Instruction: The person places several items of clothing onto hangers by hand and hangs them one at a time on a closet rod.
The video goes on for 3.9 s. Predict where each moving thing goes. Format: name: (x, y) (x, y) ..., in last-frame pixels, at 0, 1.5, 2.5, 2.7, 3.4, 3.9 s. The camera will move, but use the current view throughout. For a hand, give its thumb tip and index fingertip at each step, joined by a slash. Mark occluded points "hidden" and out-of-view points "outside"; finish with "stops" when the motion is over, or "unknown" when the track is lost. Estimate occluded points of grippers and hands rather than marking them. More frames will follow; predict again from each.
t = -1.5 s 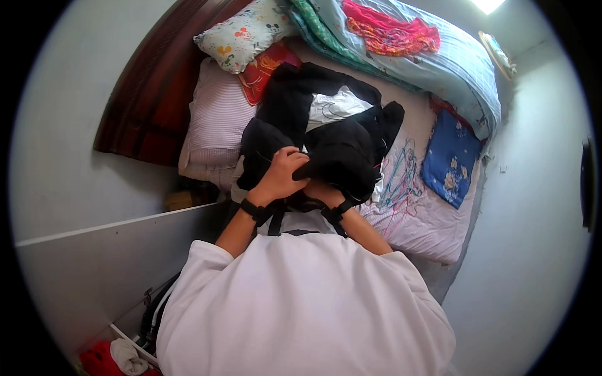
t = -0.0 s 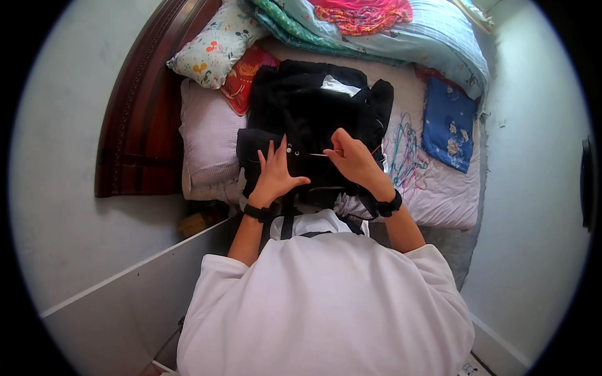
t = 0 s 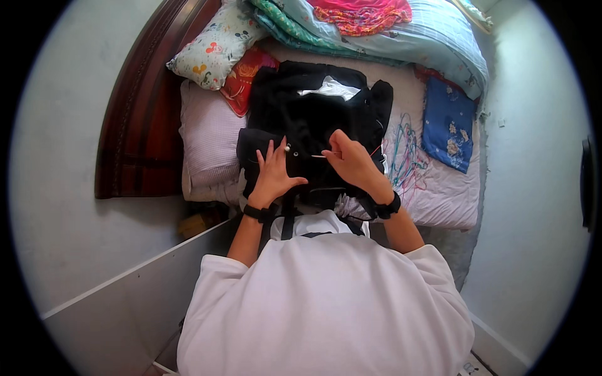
black hooded jacket: (310, 143) (366, 318) (331, 354) (330, 360) (313, 351) (280, 338)
pale pink hanger: (319, 156) (312, 326) (313, 354) (326, 369) hidden hidden
left hand: (304, 175)/(284, 140) (299, 305)/(307, 302) (313, 314)/(326, 311) (314, 331)/(323, 330) (318, 357)/(322, 351) (284, 359)/(286, 362)
right hand: (327, 155)/(336, 149) (314, 333)/(351, 352) (306, 367)/(308, 373) (311, 371)/outside (254, 355)/(251, 361) (257, 353)/(254, 357)

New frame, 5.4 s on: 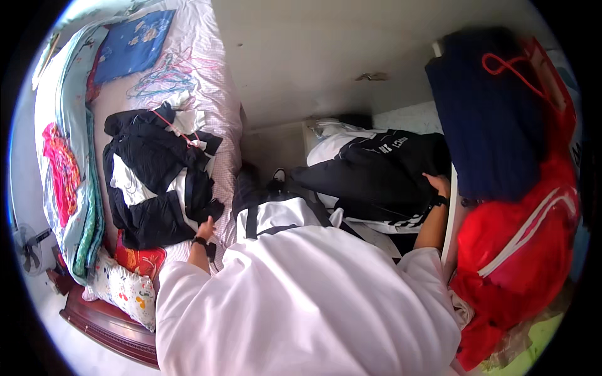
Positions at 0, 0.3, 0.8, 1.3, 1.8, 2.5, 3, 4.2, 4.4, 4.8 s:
black hooded jacket: (376, 174) (385, 174) (378, 160) hidden hidden hidden hidden hidden hidden hidden
black jacket with white lining and logo: (150, 179) (150, 179) (150, 179) (150, 179) (150, 179) (150, 179) (156, 179) (157, 186) (153, 182) (121, 203)
coral red hanger: (177, 131) (177, 131) (177, 131) (177, 131) (177, 131) (167, 115) (126, 82) (165, 102) (159, 101) (131, 166)
left hand: (212, 219)/(214, 224) (237, 232)/(236, 227) (203, 218)/(208, 220) (218, 228)/(222, 228) (219, 242)/(223, 242) (170, 207)/(160, 198) (206, 240)/(208, 242) (157, 204)/(150, 209) (151, 216)/(151, 215) (121, 220)/(116, 216)
right hand: (423, 172)/(437, 175) (439, 181)/(451, 180) (387, 154)/(401, 146) (186, 158)/(183, 153) (188, 123)/(191, 120) (172, 104)/(182, 108) (141, 90)/(141, 88) (161, 56)/(178, 74) (158, 63)/(174, 76) (128, 161)/(133, 157)

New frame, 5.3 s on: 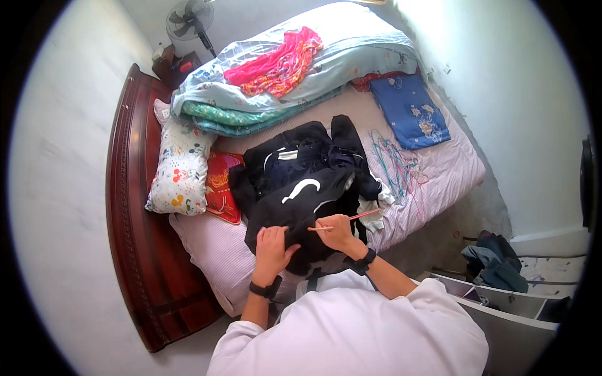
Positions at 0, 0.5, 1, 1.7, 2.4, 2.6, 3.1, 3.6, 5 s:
black jacket with white lining and logo: (301, 207) (291, 217) (295, 234) (305, 217) (335, 198) (339, 197) (333, 214) (346, 188) (331, 238)
coral red hanger: (343, 220) (297, 140) (330, 115) (300, 171) (335, 169) (346, 167) (335, 180) (342, 180) (332, 227)
left hand: (295, 242)/(287, 232) (267, 199)/(270, 200) (267, 244)/(274, 219) (251, 248)/(250, 242) (277, 218)/(270, 219) (298, 226)/(292, 225) (313, 230)/(308, 231) (323, 223)/(316, 227) (297, 237)/(296, 229)
right hand: (316, 224)/(324, 230) (340, 214)/(351, 200) (320, 211)/(331, 179) (374, 119)/(369, 122) (439, 123)/(441, 126) (432, 133)/(433, 135) (380, 194)/(381, 186) (378, 186)/(385, 180) (374, 246)/(365, 224)

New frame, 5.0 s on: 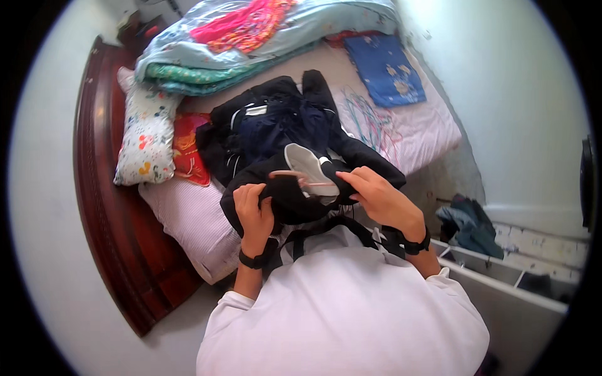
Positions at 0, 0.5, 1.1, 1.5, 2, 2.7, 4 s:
black jacket with white lining and logo: (301, 193) (355, 199) (386, 252) (383, 309) (383, 332) (376, 327) (369, 337)
coral red hanger: (303, 180) (369, 187) (390, 262) (403, 328) (392, 371) hidden hidden
left hand: (265, 195)/(264, 187) (323, 199)/(330, 198) (353, 257)/(368, 254) (345, 275)/(363, 275) (331, 247)/(350, 245) (253, 227)/(258, 221) (258, 233)/(258, 232)
right hand: (350, 198)/(339, 175) (382, 223)/(393, 220) (387, 293)/(393, 294) (390, 338)/(389, 337) (385, 370)/(385, 366) (415, 371)/(411, 369) outside

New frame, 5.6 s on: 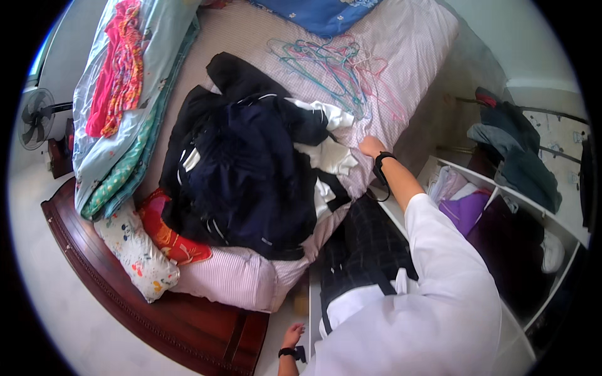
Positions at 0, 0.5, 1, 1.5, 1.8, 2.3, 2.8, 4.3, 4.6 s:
navy blue garment: (254, 174) (247, 165) (295, 209) (299, 210) (297, 202) (291, 219) (295, 232) (243, 334) (239, 341)
light blue hanger: (343, 89) (345, 87) (346, 78) (366, 104) (394, 134) (362, 120) (259, 131) (198, 269) (199, 297)
left hand: (296, 326)/(299, 324) (276, 206)/(271, 212) (313, 266)/(309, 269) (269, 231)/(251, 230) (257, 208)/(260, 212) (265, 239)/(259, 237) (266, 259)/(266, 257) (227, 346)/(211, 339) (217, 354)/(202, 348)
right hand: (362, 141)/(368, 140) (361, 129)/(366, 128) (375, 103)/(372, 116) (392, 155)/(389, 164) (408, 155)/(397, 162) (369, 204)/(372, 169) (326, 192)/(327, 193) (220, 295)/(249, 295) (210, 321)/(244, 313)

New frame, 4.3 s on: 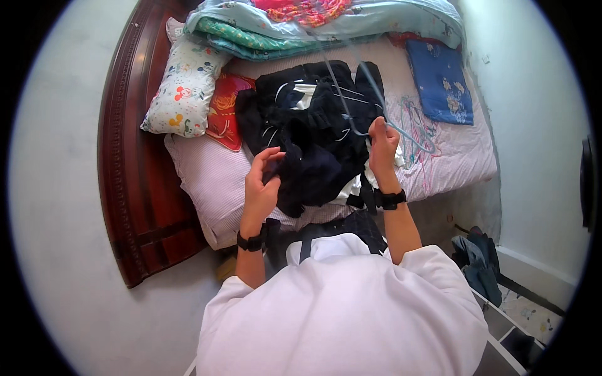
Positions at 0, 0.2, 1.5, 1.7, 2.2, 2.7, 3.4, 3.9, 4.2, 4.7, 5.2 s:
navy blue garment: (306, 174) (302, 174) (323, 192) (355, 212) (357, 277) (343, 301) (337, 314) (345, 321) (348, 320) (355, 317) (356, 318)
light blue hanger: (367, 103) (352, 111) (339, 201) (359, 216) (366, 295) (352, 317) (348, 324) (354, 330) (353, 328) (372, 326) (371, 334)
left hand: (276, 173)/(279, 152) (263, 169)/(265, 149) (273, 145)/(280, 135) (323, 163)/(333, 157) (340, 217)/(351, 212) (354, 240)/(363, 247) (341, 289)/(369, 275) (345, 290)/(373, 272) (349, 291)/(374, 280) (364, 293)/(392, 277) (370, 297)/(394, 284)
right hand: (380, 117)/(376, 137) (362, 119)/(363, 143) (357, 219)/(371, 229) (368, 239)/(377, 252) (370, 314)/(368, 319) (352, 339)/(345, 338) (344, 347)/(333, 347) (344, 351)/(336, 350) (349, 353)/(336, 348) (360, 350)/(350, 344) (354, 357)/(343, 348)

